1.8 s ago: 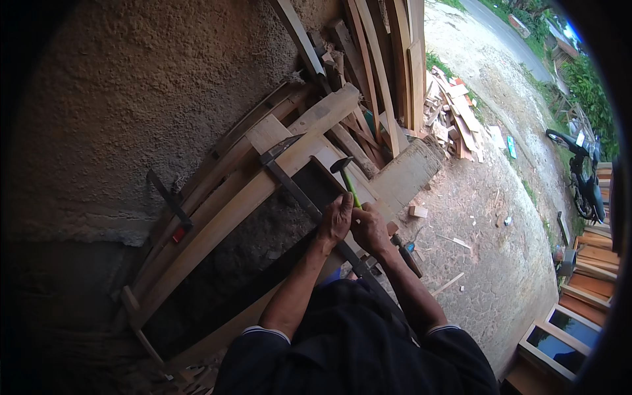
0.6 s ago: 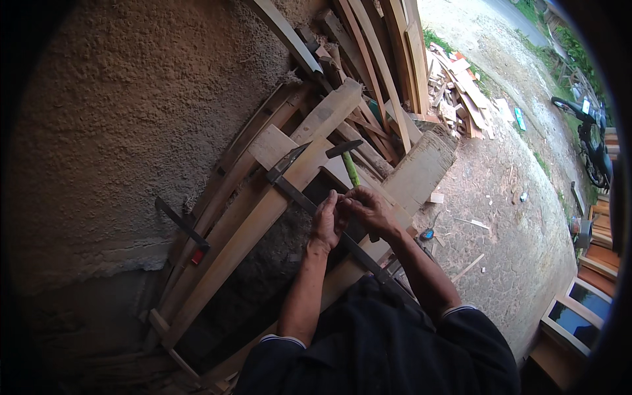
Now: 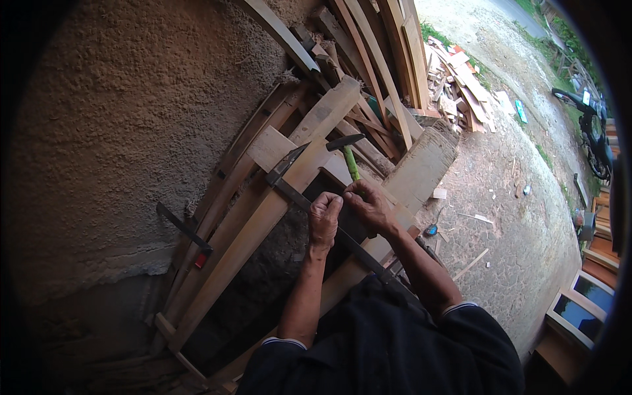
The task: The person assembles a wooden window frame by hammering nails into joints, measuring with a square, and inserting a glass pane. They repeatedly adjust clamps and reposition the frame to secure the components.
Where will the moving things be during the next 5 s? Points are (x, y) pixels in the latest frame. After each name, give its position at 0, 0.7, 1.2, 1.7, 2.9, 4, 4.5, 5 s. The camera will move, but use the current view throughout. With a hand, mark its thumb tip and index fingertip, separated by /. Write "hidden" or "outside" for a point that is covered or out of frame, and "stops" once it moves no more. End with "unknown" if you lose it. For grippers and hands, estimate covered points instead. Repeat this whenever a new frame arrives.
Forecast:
green-handled hammer: (353, 168) (353, 161) (345, 153) (376, 166) (342, 152) (347, 155) (342, 152) (345, 157)
left hand: (338, 196)/(340, 200) (334, 192)/(332, 189) (330, 170)/(329, 170) (324, 155)/(323, 155) (320, 152)/(318, 152) stops
right hand: (346, 193)/(346, 193) (343, 187)/(345, 185) (342, 182)/(341, 170) (373, 194)/(372, 175) (364, 185)/(352, 156) (361, 182)/(358, 154) (363, 183)/(351, 156) (367, 185)/(351, 156)

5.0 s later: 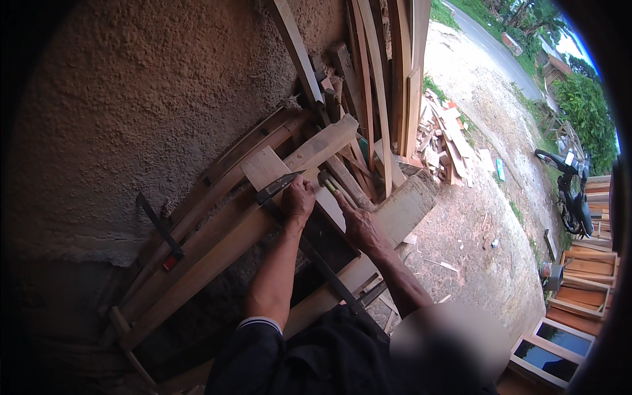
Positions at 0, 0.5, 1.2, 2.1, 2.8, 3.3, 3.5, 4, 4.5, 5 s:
green-handled hammer: (335, 191) (336, 194) (338, 185) (338, 173) (316, 168) (331, 193) (330, 196) (330, 189) (336, 194) (328, 188)
left hand: (308, 181)/(307, 184) (309, 183)/(309, 184) (323, 185)/(331, 196) (308, 199)/(305, 195) (316, 191)/(313, 193) (313, 191)/(312, 192) (314, 189)/(312, 193) (302, 187)/(301, 187) (298, 188)/(294, 191) (298, 186)/(294, 190)
right hand: (350, 220)/(341, 190) (350, 222)/(338, 192) (339, 216)/(332, 201) (328, 192)/(330, 193) (318, 194)/(319, 189) (345, 223)/(338, 197) stops

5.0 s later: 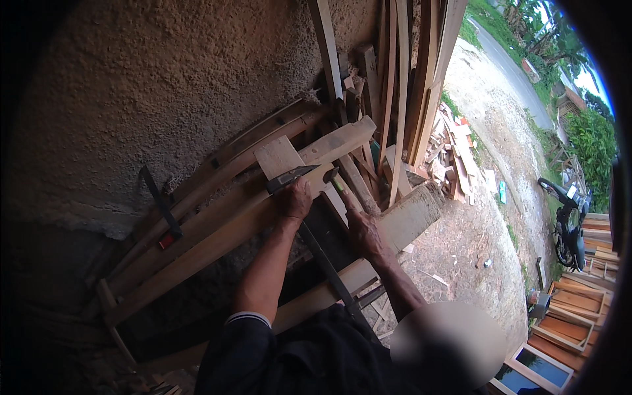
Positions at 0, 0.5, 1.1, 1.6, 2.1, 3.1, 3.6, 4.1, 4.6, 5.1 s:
green-handled hammer: (341, 187) (346, 193) (341, 190) (344, 189) (338, 183) (348, 175) (375, 194) (347, 187) (342, 184) (341, 184)
left hand: (309, 181)/(304, 183) (309, 182)/(305, 186) (310, 182)/(304, 185) (294, 173)/(300, 172) (317, 192)/(310, 173) (322, 186)/(322, 185) (321, 181)/(320, 179) (321, 181)/(320, 179) (323, 181)/(322, 179) (306, 178)/(305, 174)
right hand: (352, 222)/(349, 194) (355, 220)/(351, 192) (353, 222)/(347, 193) (343, 218)/(339, 199) (322, 208)/(326, 203) (338, 200)/(339, 191) (362, 218)/(365, 201) (352, 217)/(351, 191) (355, 219)/(348, 189) (351, 218)/(345, 186)

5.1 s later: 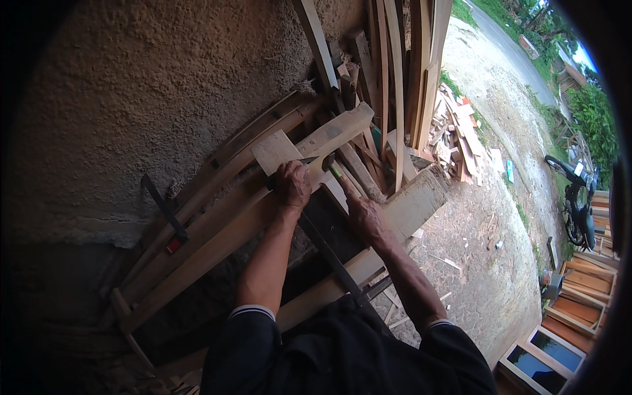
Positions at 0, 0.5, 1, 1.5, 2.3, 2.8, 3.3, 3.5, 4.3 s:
green-handled hammer: (339, 175) (345, 162) (338, 178) (337, 176) (384, 192) (419, 206) (412, 214) stops
long metal bar clamp: (340, 269) (340, 269) (340, 269) (340, 269) (340, 269) (340, 269) (350, 293) stops
left hand: (306, 171)/(305, 167) (307, 171)/(306, 168) (307, 171)/(306, 168) (308, 171)/(307, 168) (319, 170)/(303, 162) (328, 199)/(322, 178) (370, 267)/(370, 234) (367, 266)/(369, 234) (366, 293)/(363, 282)
right hand: (353, 208)/(345, 176) (357, 200)/(351, 168) (356, 207)/(348, 177) (357, 207)/(348, 176) (385, 219)/(393, 193) (404, 219)/(417, 207) (394, 291)/(383, 292) (391, 295)/(378, 288) (391, 295)/(380, 282)

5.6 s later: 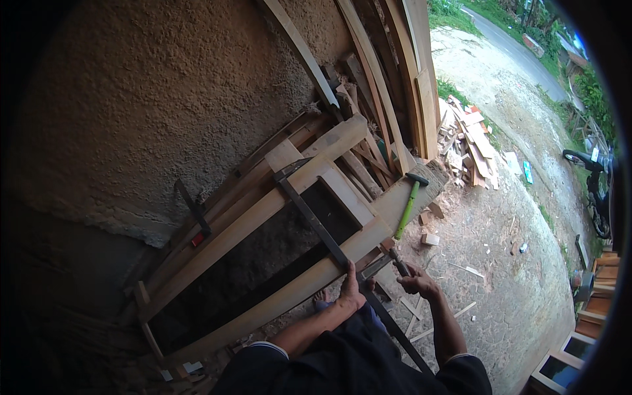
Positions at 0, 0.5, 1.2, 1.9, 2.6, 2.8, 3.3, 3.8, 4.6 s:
long metal bar clamp: (354, 273) (357, 271) (358, 274) (393, 220) (400, 192) (389, 189) (373, 186) (280, 219) (280, 219)
wooden window frame with glass pane: (259, 257) (259, 257) (259, 257) (259, 257) (259, 257) (259, 257) (259, 257) (226, 299) (224, 287)
left hand: (349, 261)/(364, 267) (346, 256)/(361, 264) (346, 256)/(361, 263) (378, 202)/(393, 205) (322, 296)/(321, 285) (304, 306)/(306, 298) (265, 325)/(274, 325) (224, 341)/(239, 332) (189, 331)/(201, 318)
right hand: (397, 275)/(397, 261) (398, 273)/(405, 258) (413, 278)/(409, 273) (417, 272)/(427, 273) (409, 215)/(418, 215) (411, 215)/(420, 209) (422, 207)/(429, 200) (336, 205)/(336, 195) (223, 234)/(245, 231)

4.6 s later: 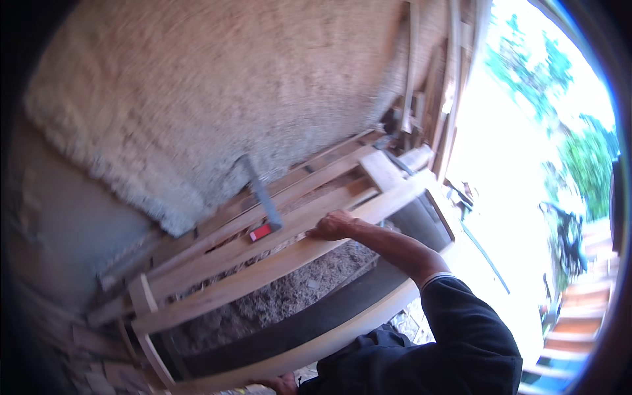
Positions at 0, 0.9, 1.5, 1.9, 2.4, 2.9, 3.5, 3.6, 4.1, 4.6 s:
wooden window frame with glass pane: (291, 296) (470, 245) (535, 304) (551, 292) (558, 297) (556, 299) (587, 268) (588, 274) (596, 300) hidden
left hand: (238, 353)/(249, 335) (591, 249)/(577, 254) unknown
right hand: (308, 233)/(325, 234) (554, 316)/(558, 285) (562, 367)/(575, 352) (576, 327)/(582, 322) (584, 325)/(592, 318) unknown

